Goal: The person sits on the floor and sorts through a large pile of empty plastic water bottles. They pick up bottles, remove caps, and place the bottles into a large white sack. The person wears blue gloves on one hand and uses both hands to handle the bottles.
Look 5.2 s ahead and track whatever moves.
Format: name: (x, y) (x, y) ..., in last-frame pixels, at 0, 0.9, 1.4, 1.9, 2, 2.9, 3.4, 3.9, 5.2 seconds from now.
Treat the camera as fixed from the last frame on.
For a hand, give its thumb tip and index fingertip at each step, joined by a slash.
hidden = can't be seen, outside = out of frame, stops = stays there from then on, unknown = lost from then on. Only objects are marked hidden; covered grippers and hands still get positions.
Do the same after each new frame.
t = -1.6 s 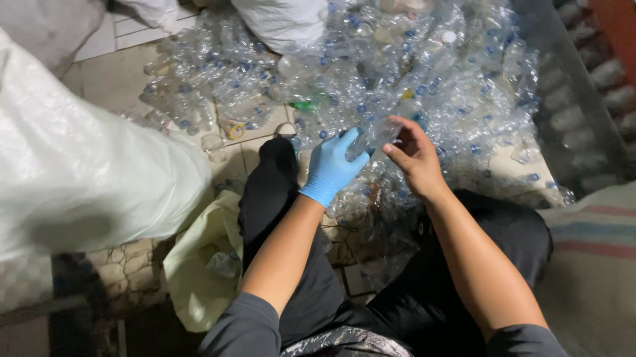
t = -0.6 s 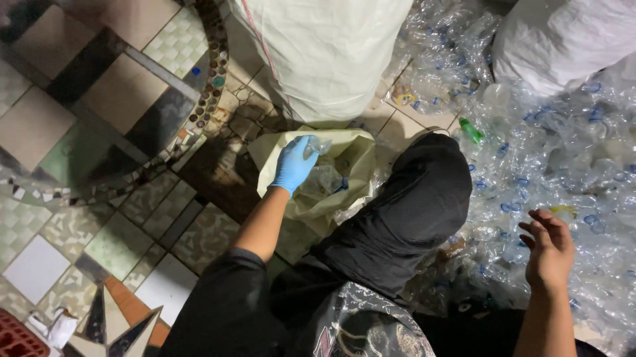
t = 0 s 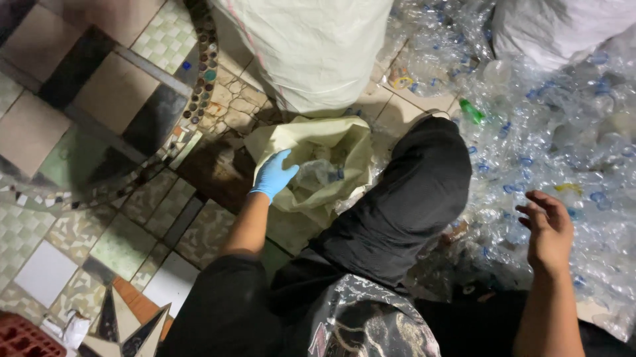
clear plastic bottle with blue neck ring: hidden hidden hidden hidden (502, 223) (512, 239) (523, 228) (555, 215) (284, 168)
left hand: (296, 168)/(289, 152) (558, 187)/(574, 174) (557, 191)/(570, 176) (563, 189)/(574, 173) (560, 189)/(571, 173) (492, 232)/(524, 205) (507, 250)/(495, 224) (540, 237)/(529, 211) (268, 181)/(244, 177)
right hand: (533, 210)/(536, 197) (507, 225)/(512, 221) (460, 236)/(462, 233) (458, 225)/(464, 224) (463, 224)/(470, 222) (542, 233)/(526, 232) (528, 241)/(546, 217) (556, 241)/(581, 218) (543, 247)/(540, 234)

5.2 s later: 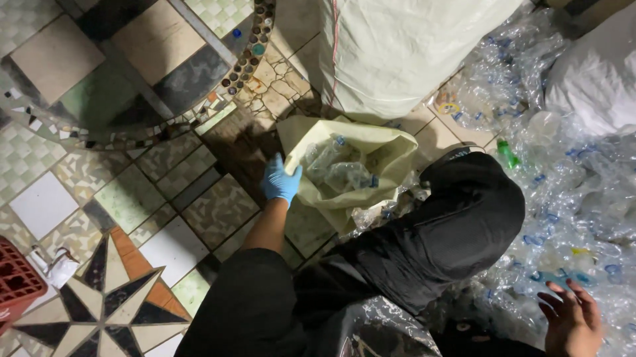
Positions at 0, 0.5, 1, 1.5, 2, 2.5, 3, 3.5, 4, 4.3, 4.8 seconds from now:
clear plastic bottle: hidden hidden hidden hidden hidden hidden (580, 273) (553, 259) (530, 254) (538, 267) (530, 261)
left hand: (302, 166)/(277, 156) (295, 170)/(274, 174) (284, 159)/(253, 159) (530, 176)/(526, 113) (620, 206)/outside (615, 219)/outside (537, 278)/(568, 250) (527, 262)/(554, 245) (515, 255)/(528, 239) (526, 275)/(515, 260) (525, 268)/(524, 260)
right hand: (573, 298)/(571, 284) (533, 289)/(538, 278) (501, 292)/(503, 280) (490, 291)/(494, 285) (447, 271)/(460, 255) (430, 268)/(430, 264) (571, 292)/(590, 275) (573, 282)/(581, 274) (562, 267)/(543, 266) (549, 286)/(566, 261) (537, 263)/(538, 266)

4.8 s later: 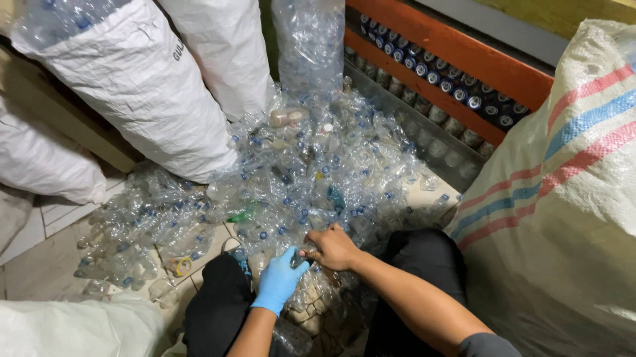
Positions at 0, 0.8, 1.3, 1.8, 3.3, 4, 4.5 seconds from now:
clear plastic bottle: (303, 254) outside outside outside hidden hidden hidden
left hand: (306, 263)/(302, 258) outside outside outside (263, 205)/(237, 188) (277, 209)/(255, 191) (286, 212)/(251, 178)
right hand: (300, 256)/(310, 244) (320, 279)/(315, 267) (353, 267)/(347, 253) (365, 266)/(358, 254) (350, 237)/(348, 227) (352, 217)/(346, 204) (320, 210)/(318, 192)

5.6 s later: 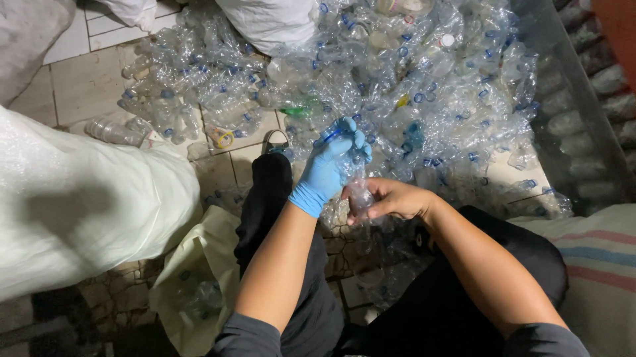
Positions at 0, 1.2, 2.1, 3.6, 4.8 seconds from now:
clear plastic bottle with blue neck ring: (352, 178) (339, 185) (336, 160) hidden hidden
small pale yellow sack: (197, 283) (197, 283) (197, 283) (212, 262) outside
left hand: (347, 139)/(350, 127) (340, 158)/(339, 157) (341, 130)/(334, 130) (177, 290)/(170, 299) outside
right hand: (370, 217)/(347, 200) (350, 222)/(337, 214) (340, 180)/(342, 165) (382, 204)/(380, 191) (101, 289)/(74, 269)

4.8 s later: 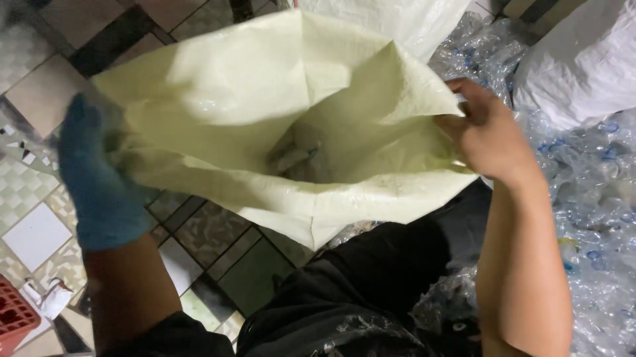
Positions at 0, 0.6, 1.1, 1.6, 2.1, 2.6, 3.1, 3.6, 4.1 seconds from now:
clear plastic bottle with blue neck ring: hidden hidden hidden hidden hidden hidden (546, 266) (579, 284) (553, 285)
small pale yellow sack: (293, 134) (324, 156) (320, 159) (334, 167) (366, 174) stops
left hand: (92, 108)/(102, 109) (242, 143)/(227, 132) (357, 189)/(344, 146) (375, 183)/(374, 155) (356, 192)/(360, 176) (495, 230)/(519, 207) (521, 269)/(555, 236) (533, 287)/(538, 288) (517, 293)/(523, 292)
right hand: (436, 120)/(435, 93) (399, 169)/(419, 134) (611, 223)/(626, 203) (578, 298)/(584, 289) (471, 289)/(468, 286) (482, 276)/(481, 279) (582, 276)/(572, 273) outside (607, 296)/(612, 272)

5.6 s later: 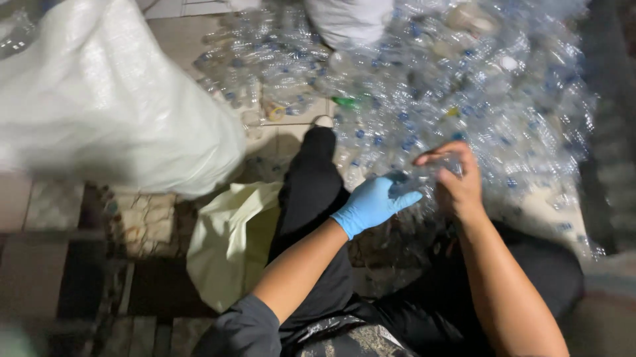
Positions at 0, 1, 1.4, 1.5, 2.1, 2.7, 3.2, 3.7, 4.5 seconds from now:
clear plastic bottle with blue neck ring: (422, 178) (243, 223) (252, 231) (264, 226) hidden hidden hidden hidden hidden
crumpled clear plastic bottle: hidden hidden hidden hidden hidden hidden hidden (417, 198) (407, 157)
small pale yellow sack: (231, 246) (231, 246) (231, 246) (231, 246) (236, 241) (176, 255) (186, 246) stops
left hand: (419, 198)/(404, 186) (250, 232)/(262, 231) (243, 240)/(229, 234) (260, 253)/(251, 250) (231, 238)/(229, 235) (147, 217)/(125, 214) (227, 267)/(226, 261) (367, 152)/(366, 144) (392, 160)/(408, 117)
right hand: (427, 175)/(435, 153) (426, 158)/(420, 156) (419, 162)/(414, 159) (419, 161)/(413, 159) (420, 161)/(415, 159) (422, 156)/(417, 153) (416, 177)/(418, 174) (410, 216)/(421, 213) (422, 147)/(419, 139)

